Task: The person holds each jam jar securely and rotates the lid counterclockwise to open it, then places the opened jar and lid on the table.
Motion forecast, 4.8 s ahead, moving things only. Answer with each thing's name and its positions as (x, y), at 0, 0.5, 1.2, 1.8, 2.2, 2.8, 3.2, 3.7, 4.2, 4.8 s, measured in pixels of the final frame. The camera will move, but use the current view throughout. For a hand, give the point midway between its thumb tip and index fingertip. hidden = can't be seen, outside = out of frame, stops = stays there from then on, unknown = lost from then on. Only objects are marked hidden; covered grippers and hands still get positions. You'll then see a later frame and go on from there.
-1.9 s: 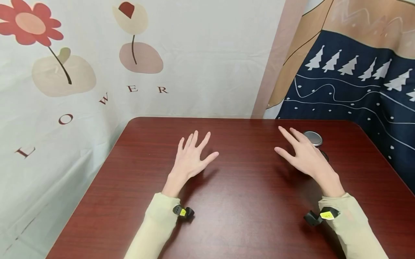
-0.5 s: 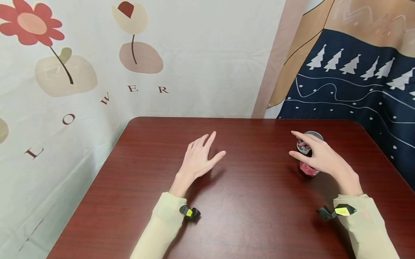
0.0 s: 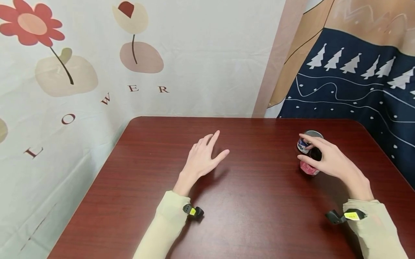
glass jam jar with red label: (310, 166) (310, 166) (312, 165) (311, 165) (310, 165) (305, 164) (302, 165) (299, 165) stops
black jar lid: (318, 155) (318, 155) (320, 156) (319, 156) (318, 156) (311, 155) (309, 156) (305, 156) (303, 157) (301, 157)
left hand: (218, 141) (224, 141) (230, 143) (238, 143) (242, 144) (250, 147) (257, 148) (266, 150) (273, 156) (285, 162)
right hand: (295, 147) (301, 153) (305, 158) (309, 159) (306, 159) (300, 157) (298, 157) (296, 158) (294, 159) (291, 158)

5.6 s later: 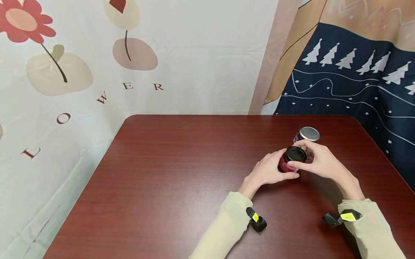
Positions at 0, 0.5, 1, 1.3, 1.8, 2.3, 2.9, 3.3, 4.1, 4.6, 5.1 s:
glass jam jar with red label: (291, 163) (290, 162) (289, 160) (289, 160) (290, 159) (288, 158) (279, 156) (272, 154) (263, 152) (255, 152) (246, 151)
black jar lid: (296, 154) (294, 155) (295, 153) (295, 153) (297, 152) (294, 151) (284, 149) (277, 147) (267, 145) (259, 144) (249, 143)
left hand: (290, 163) (288, 162) (287, 161) (287, 163) (287, 162) (284, 162) (276, 160) (268, 158) (259, 158) (252, 157) (243, 156)
right hand: (286, 156) (285, 157) (286, 156) (287, 156) (287, 155) (283, 154) (274, 152) (267, 149) (257, 147) (249, 147) (239, 146)

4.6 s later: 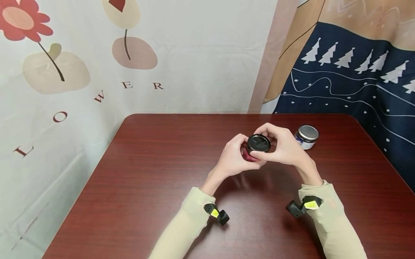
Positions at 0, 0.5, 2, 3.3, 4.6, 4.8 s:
glass jam jar with red label: (255, 150) (246, 150) (233, 147) (231, 145) (229, 147) (229, 148)
black jar lid: (259, 143) (249, 142) (235, 138) (234, 137) (232, 140) (231, 140)
left hand: (252, 155) (243, 155) (230, 152) (228, 149) (226, 152) (226, 152)
right hand: (249, 146) (238, 145) (225, 142) (225, 141) (221, 143) (221, 144)

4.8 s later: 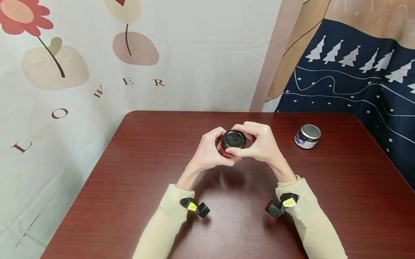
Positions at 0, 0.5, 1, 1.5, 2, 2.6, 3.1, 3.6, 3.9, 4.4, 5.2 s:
black jar lid: (234, 139) (233, 142) (231, 146) (233, 141) (236, 137) (240, 139) (242, 144) (238, 136) (237, 134) (237, 135) (237, 138)
left hand: (229, 151) (227, 155) (230, 155) (232, 153) (235, 151) (237, 155) (239, 160) (235, 151) (233, 148) (233, 149) (235, 152)
right hand: (224, 143) (222, 145) (219, 149) (222, 143) (222, 139) (227, 139) (227, 144) (225, 137) (228, 135) (228, 136) (227, 139)

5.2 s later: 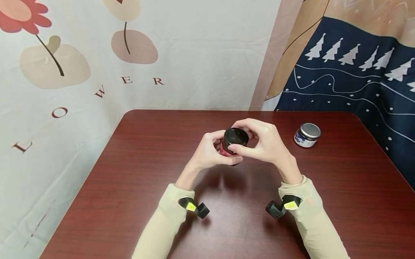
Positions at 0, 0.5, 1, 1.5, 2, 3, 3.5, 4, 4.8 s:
left hand: (235, 151) (235, 152) (231, 145) (229, 143) (231, 145) (233, 149) (232, 143) (232, 146) (235, 153)

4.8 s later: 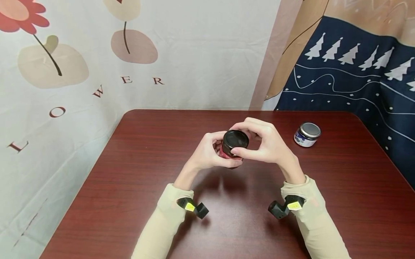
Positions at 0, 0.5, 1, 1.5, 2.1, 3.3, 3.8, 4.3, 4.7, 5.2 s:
glass jam jar with red label: (233, 148) (232, 143) (231, 141) (232, 143) (232, 145) (232, 147) (229, 145) (227, 143) (225, 140) (220, 138)
black jar lid: (235, 139) (236, 135) (236, 132) (237, 134) (237, 137) (239, 137) (241, 132) (241, 126) (240, 124) (238, 124)
left hand: (235, 153) (232, 150) (232, 143) (232, 147) (232, 151) (233, 154) (230, 153) (229, 149) (225, 146) (221, 143)
right hand: (227, 141) (227, 134) (227, 134) (229, 136) (228, 139) (229, 139) (233, 133) (235, 128) (233, 127) (232, 127)

